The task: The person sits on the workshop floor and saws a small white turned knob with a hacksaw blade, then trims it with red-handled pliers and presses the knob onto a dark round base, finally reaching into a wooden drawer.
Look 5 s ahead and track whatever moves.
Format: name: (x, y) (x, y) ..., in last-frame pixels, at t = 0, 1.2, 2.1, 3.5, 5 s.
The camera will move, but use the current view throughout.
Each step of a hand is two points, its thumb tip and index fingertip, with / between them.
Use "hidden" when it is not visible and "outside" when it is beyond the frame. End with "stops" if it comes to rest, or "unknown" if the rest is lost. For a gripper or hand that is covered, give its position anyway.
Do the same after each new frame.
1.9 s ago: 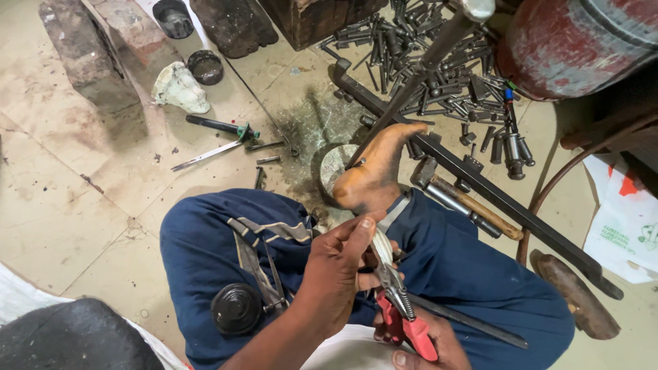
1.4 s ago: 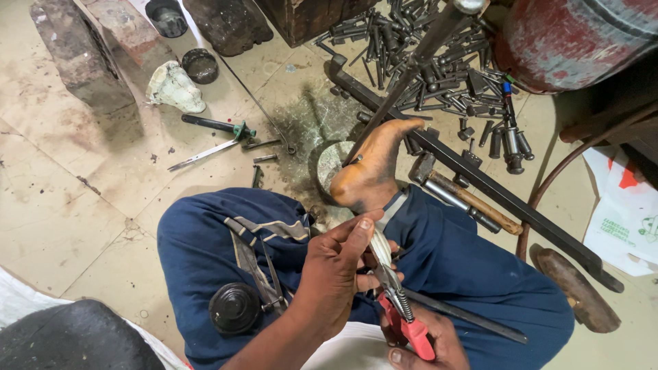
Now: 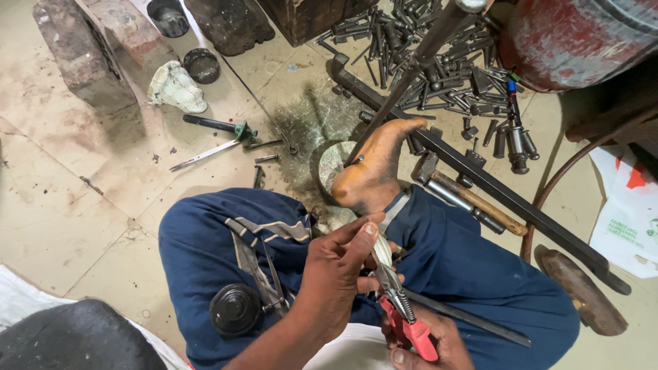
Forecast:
red-handled pliers: (405, 311) (400, 316) (391, 321) (394, 320) (396, 318)
small white ridged knob: (381, 250) (377, 252) (369, 257) (373, 257) (377, 251)
left hand: (371, 229)/(384, 218) (364, 229)/(379, 215) (354, 235)/(367, 221) (361, 238)/(369, 219) (362, 234)/(373, 218)
right hand: (394, 355)/(386, 321) (391, 360)/(384, 315) (382, 358)/(373, 311) (387, 361)/(378, 318) (391, 360)/(381, 320)

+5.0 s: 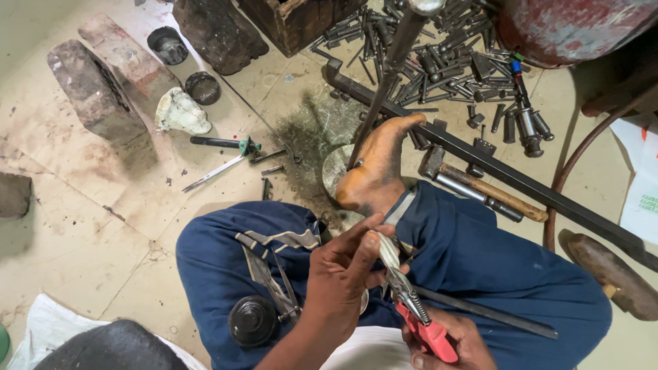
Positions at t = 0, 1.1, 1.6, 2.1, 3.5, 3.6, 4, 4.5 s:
small white ridged knob: (388, 252) (386, 254) (380, 255) (390, 261) (394, 255) (397, 257) (400, 258) (390, 257)
left hand: (370, 237)/(381, 219) (382, 250)/(388, 227) (357, 236)/(375, 220) (374, 245)/(389, 229) (374, 236)/(393, 223) (379, 236)/(398, 225) (386, 239)/(401, 229) (377, 245)/(390, 229)
right hand: (416, 359)/(403, 319) (409, 360)/(396, 316) (413, 346)/(397, 306) (407, 360)/(397, 312) (413, 353)/(409, 303) (414, 352)/(412, 301) (410, 356)/(407, 304) (407, 357)/(401, 312)

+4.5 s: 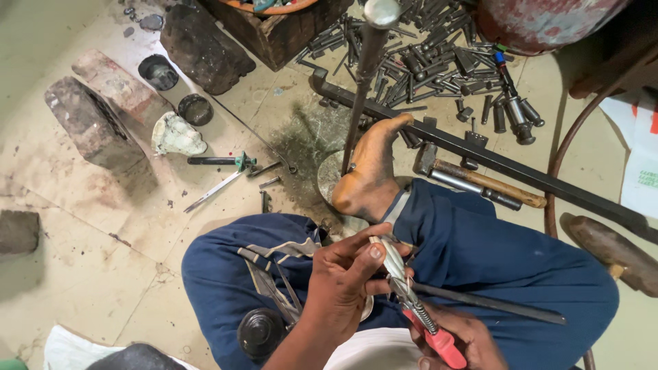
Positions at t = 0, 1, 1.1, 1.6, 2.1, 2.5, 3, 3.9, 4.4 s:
red-handled pliers: (427, 324) (416, 325) (416, 326) (412, 324) (418, 323) (420, 324) (418, 320) (423, 320) (439, 311)
small white ridged knob: (392, 258) (381, 260) (381, 262) (375, 259) (384, 260) (386, 261) (383, 258) (382, 251) (392, 246)
left hand: (378, 248)/(390, 230) (377, 257)/(380, 231) (378, 259)/(382, 231) (374, 259)/(374, 228) (369, 245)/(379, 230) (377, 249)/(384, 232) (376, 251)/(381, 231) (357, 234)/(380, 220) (359, 227)/(391, 217)
right hand: (422, 355)/(411, 311) (411, 357)/(402, 306) (411, 359)/(400, 310) (413, 355)/(399, 316) (416, 355)/(404, 308) (417, 360)/(403, 307) (414, 359)/(403, 311) (418, 356)/(406, 308) (440, 327)/(420, 303)

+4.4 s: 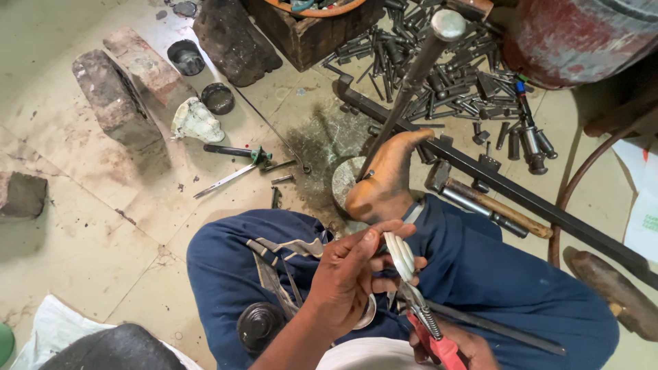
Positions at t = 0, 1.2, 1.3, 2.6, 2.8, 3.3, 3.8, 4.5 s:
red-handled pliers: (432, 329) (427, 335) (427, 336) (412, 346) (410, 345) (404, 345) stops
small white ridged knob: (399, 256) (403, 267) (403, 267) (389, 273) (388, 272) stops
left hand: (369, 233)/(400, 228) (391, 250)/(398, 236) (390, 251)/(398, 237) (379, 258)/(389, 244) (376, 259)/(387, 243) (377, 260)/(385, 244) (374, 262)/(382, 245) (377, 271)/(381, 245)
right hand: (432, 345)/(414, 319) outside/(410, 330) outside/(408, 329) outside/(403, 321) outside/(400, 321) (407, 350)/(397, 317) outside/(398, 323) outside/(392, 319)

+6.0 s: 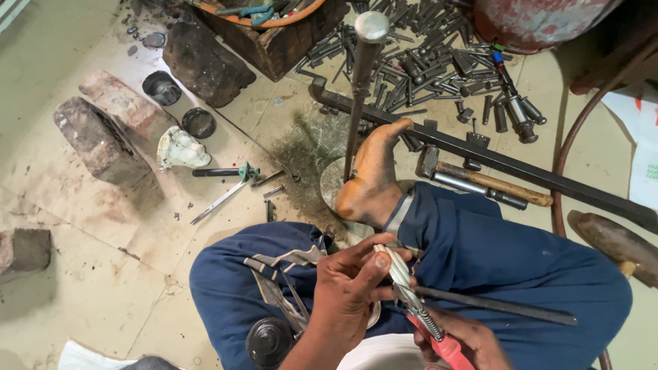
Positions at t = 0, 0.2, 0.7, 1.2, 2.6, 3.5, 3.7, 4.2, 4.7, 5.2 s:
red-handled pliers: (432, 329) (430, 330) (424, 330) (422, 333) (454, 337) (450, 317) (452, 315) (439, 322) (442, 319) (451, 319)
small white ridged knob: (396, 265) (392, 264) (389, 268) (382, 268) (378, 270) (396, 261) (396, 255) (395, 252) (404, 253) (411, 253)
left hand: (383, 256)/(392, 239) (379, 257)/(386, 237) (381, 264)/(385, 239) (365, 256)/(378, 239) (367, 260)/(373, 240) (388, 275)/(390, 227) (395, 266)/(386, 223) (402, 258)/(394, 222) (409, 259)/(402, 225) (415, 261)/(407, 228)
right hand: (436, 321)/(417, 315) (427, 355)/(418, 317) (424, 344)/(410, 312) (419, 364)/(411, 312) (459, 339)/(425, 327) (448, 331)/(430, 308) (446, 354)/(431, 307) (441, 354)/(424, 315) (440, 363)/(428, 314) (442, 360)/(436, 308)

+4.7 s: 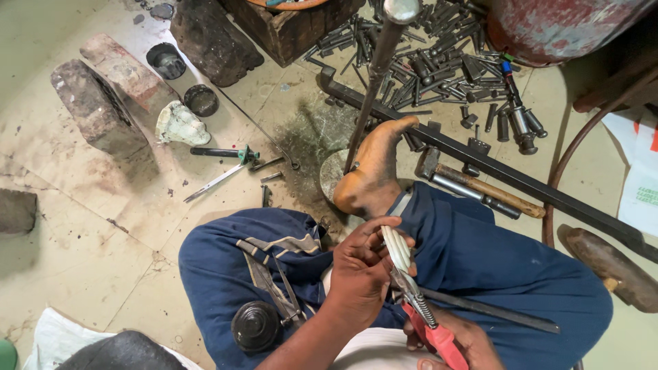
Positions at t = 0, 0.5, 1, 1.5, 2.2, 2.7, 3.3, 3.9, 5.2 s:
red-handled pliers: (426, 319) (434, 320) (428, 326) (424, 328) (415, 327) (416, 334) stops
small white ridged knob: (396, 249) (403, 250) (399, 255) (395, 258) (390, 260) (390, 265) (386, 266) stops
left hand: (401, 255)/(397, 221) (407, 257)/(402, 225) (403, 260)/(399, 229) (399, 262)/(393, 232) (398, 263)/(393, 240) (398, 268)/(395, 245) (389, 270)/(383, 241) (394, 272)/(387, 241) (390, 276)/(388, 248)
right hand: (419, 361)/(412, 313) (421, 358)/(420, 308) (415, 360)/(416, 307) (410, 363)/(409, 309) (406, 360)/(407, 306) (404, 364)/(407, 310) (409, 355)/(400, 313) (407, 366)/(408, 308) (409, 367)/(402, 314)

